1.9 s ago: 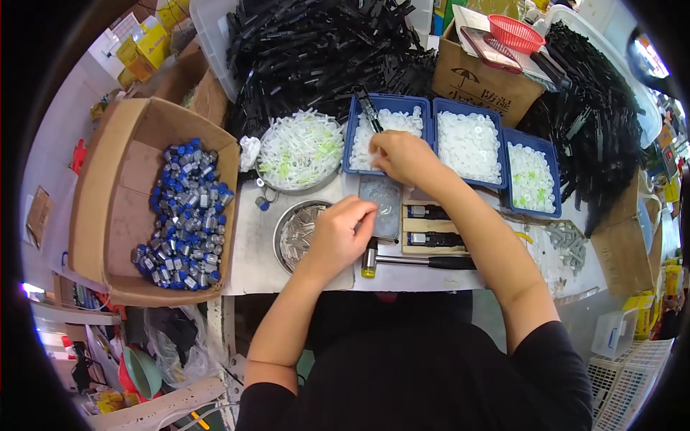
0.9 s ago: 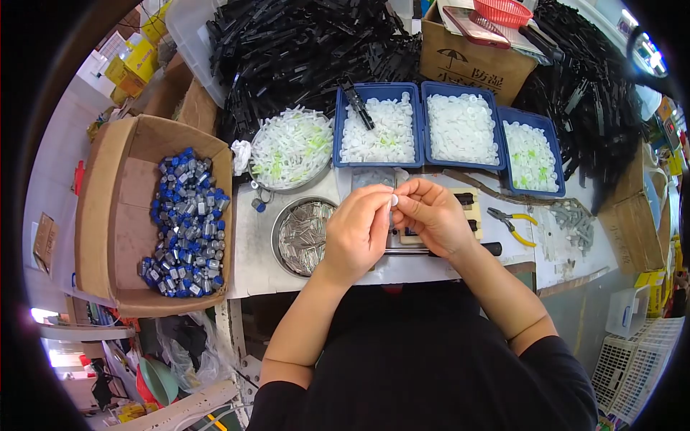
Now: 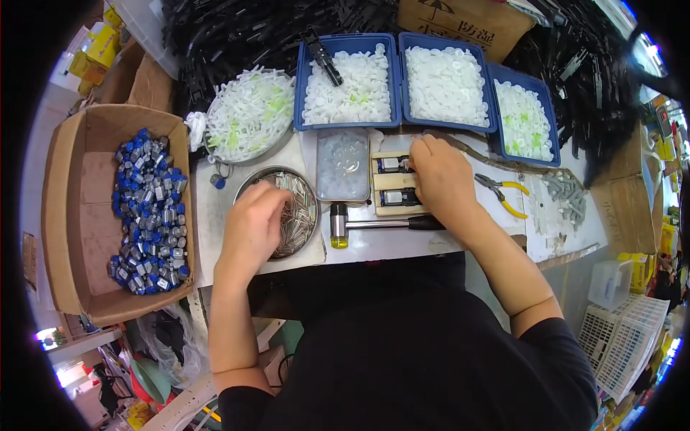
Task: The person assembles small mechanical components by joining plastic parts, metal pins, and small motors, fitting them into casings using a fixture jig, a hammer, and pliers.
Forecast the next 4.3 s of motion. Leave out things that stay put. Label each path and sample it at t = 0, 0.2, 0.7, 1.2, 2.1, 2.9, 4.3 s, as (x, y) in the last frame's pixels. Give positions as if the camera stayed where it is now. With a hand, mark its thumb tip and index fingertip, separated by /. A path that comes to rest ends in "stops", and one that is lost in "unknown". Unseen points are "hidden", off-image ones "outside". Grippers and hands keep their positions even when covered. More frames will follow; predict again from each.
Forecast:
thin metal pin: hidden hidden (297, 201) (322, 191) (384, 168) hidden hidden
left hand: (299, 211)/(305, 200) (308, 220)/(307, 210) (320, 206)/(311, 204) (307, 206)/(302, 208) (397, 170)/(402, 167) (304, 204)/(303, 199) (277, 195)/(281, 184)
right hand: (435, 165)/(437, 162) (426, 147)/(435, 139) (391, 100)/(395, 93) (422, 170)/(427, 167) (423, 175)/(424, 167) (436, 189)/(440, 186) (420, 179)/(421, 166)

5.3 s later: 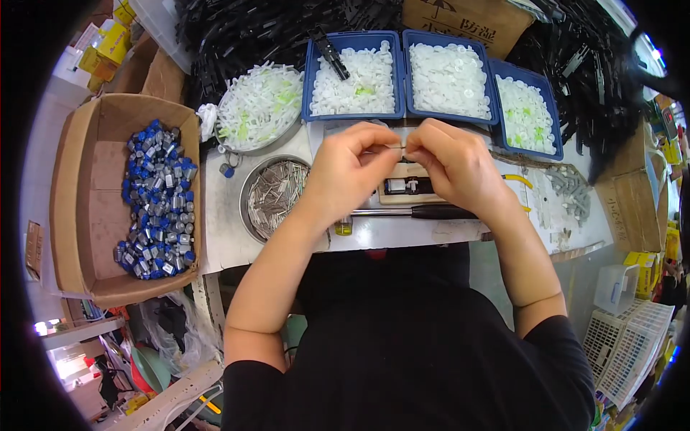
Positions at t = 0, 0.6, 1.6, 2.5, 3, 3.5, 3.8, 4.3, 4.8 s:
thin metal pin: hidden hidden hidden (428, 143) (426, 158) hidden hidden hidden hidden
left hand: (408, 150)/(410, 142) (308, 179)/(305, 175) (326, 161)/(329, 157) (444, 131)/(447, 139) (450, 148)/(449, 154) (370, 144)/(368, 138) (328, 170)/(322, 164) (331, 168)/(327, 165) (484, 127)/(488, 134)
right hand: (438, 156)/(443, 154) (451, 160)/(454, 158) (484, 85)/(481, 81) (463, 162)/(470, 158) (464, 174)/(465, 167) (476, 174)/(476, 172) (470, 176)/(471, 174) (564, 120)/(563, 115) (502, 156)/(508, 153)

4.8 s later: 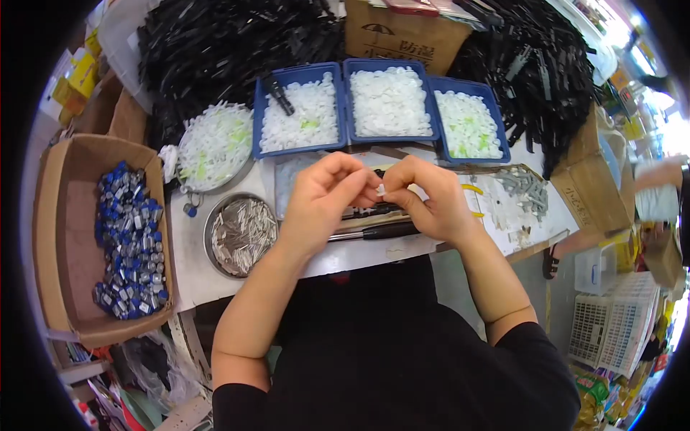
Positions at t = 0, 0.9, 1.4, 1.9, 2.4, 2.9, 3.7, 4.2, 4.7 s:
small white plastic gear: (381, 190) (368, 182) (316, 216) hidden hidden hidden hidden hidden hidden
left hand: (385, 172)/(393, 178) (356, 195)/(362, 175) (329, 211)/(341, 200) (237, 219)/(230, 193) (229, 256)/(227, 253) (312, 244)/(317, 238) (341, 240)/(345, 230) (342, 238)/(346, 228) (318, 232)/(319, 226)
right hand: (411, 196)/(417, 192) (396, 185)/(400, 183) (347, 217)/(349, 216) (369, 203)/(370, 202) (371, 207)/(376, 202) (372, 201)/(374, 200) (365, 205)/(369, 202) (370, 208)/(363, 196) (450, 149)/(449, 142)

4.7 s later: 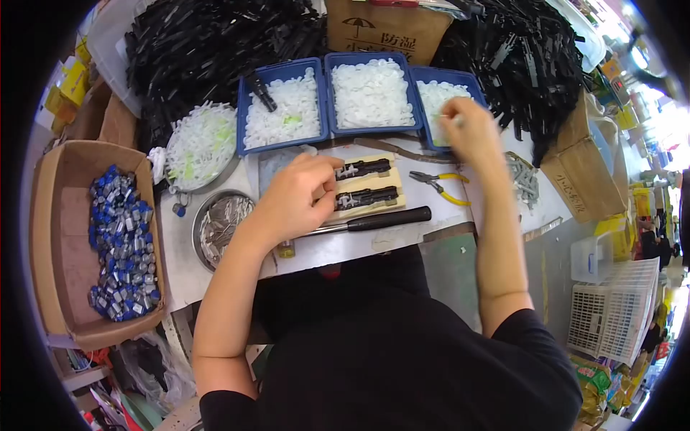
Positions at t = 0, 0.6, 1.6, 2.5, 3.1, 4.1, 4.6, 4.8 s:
small white plastic gear: hidden (378, 172) (356, 189) hidden hidden hidden hidden hidden
light green plastic lever: hidden hidden hidden hidden hidden (306, 205) (293, 189) (293, 189)
small gray plastic sleeve: hidden hidden hidden hidden hidden (336, 205) (368, 195) (334, 183)
left hand: (347, 197)/(349, 191) (364, 183)/(367, 183) (369, 177)/(373, 183) (373, 222)/(372, 211) (191, 167)/(191, 154) (313, 212)/(314, 205) (298, 196)/(299, 193) (299, 197)/(296, 194)
right hand: (464, 121)/(462, 116) (409, 173)/(409, 167) (392, 186)/(393, 184) (390, 204)/(396, 207) (497, 186)/(501, 181) (362, 213)/(355, 202) (397, 200)/(398, 191) (367, 183)/(365, 176)

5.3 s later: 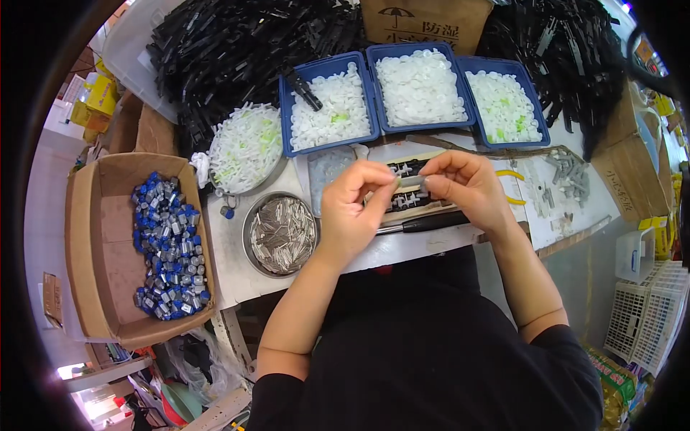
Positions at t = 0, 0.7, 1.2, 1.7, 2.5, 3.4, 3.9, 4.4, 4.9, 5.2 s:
white plastic lever: hidden hidden hidden hidden hidden (342, 171) (349, 185) (418, 192) hidden hidden
small gray plastic sleeve: (416, 182) (428, 168) hidden hidden (429, 164) stops
small gray plastic sleeve: hidden hidden hidden hidden hidden (457, 157) (377, 182) (433, 191) (434, 193) (428, 199)
left hand: (416, 191)/(413, 184) (439, 208)/(425, 176) (402, 194)/(400, 186) (403, 199)/(401, 190) (187, 165)/(184, 164) (355, 175)/(351, 171) (370, 192)/(369, 186) (439, 238)/(434, 197) (442, 236)/(436, 200) (413, 173)/(404, 163)
right hand: (450, 183)/(446, 174) (454, 178)/(452, 168) (435, 174)/(433, 174) (436, 177)/(433, 164) (525, 182)/(534, 173) (487, 164)/(488, 150) (417, 179)/(411, 172) (465, 193)/(467, 189) (468, 192)/(470, 188) (469, 189)/(471, 178)

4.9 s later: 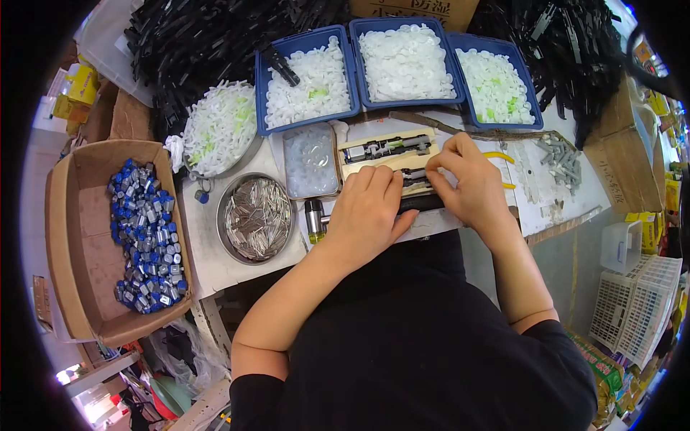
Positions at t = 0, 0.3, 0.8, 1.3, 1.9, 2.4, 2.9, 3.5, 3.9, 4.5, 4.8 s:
hammer with yellow tip and black grip: (404, 204) (404, 204) (404, 204) (404, 204) (404, 204) (404, 204) (404, 204) (433, 206) (496, 163) (494, 207) (505, 202)
long black plastic casing cover: (280, 66) (280, 66) (414, 112) (471, 115) (382, 148) (408, 148) stops
long black plastic casing cover: hidden hidden hidden hidden (224, 130) (407, 116) (388, 179) (412, 179) stops
left hand: (427, 219)/(420, 182) (396, 153)/(386, 142) (441, 124)/(454, 108) (242, 53)/(242, 51) (269, 174)/(262, 177) (437, 177)/(424, 173) (329, 178)/(323, 182) (363, 168)/(361, 143) (445, 197)/(415, 134) (443, 201)/(416, 137) (434, 217)/(402, 152)
right hand: (455, 174)/(456, 169) (456, 170)/(458, 159) (449, 78)/(421, 83) (492, 134)/(496, 123) (400, 160)/(397, 140) (423, 113)/(418, 76) (412, 191)/(411, 172) (418, 218)/(399, 198) (465, 146)/(459, 131) (472, 190)/(465, 169) (477, 194)/(472, 181)

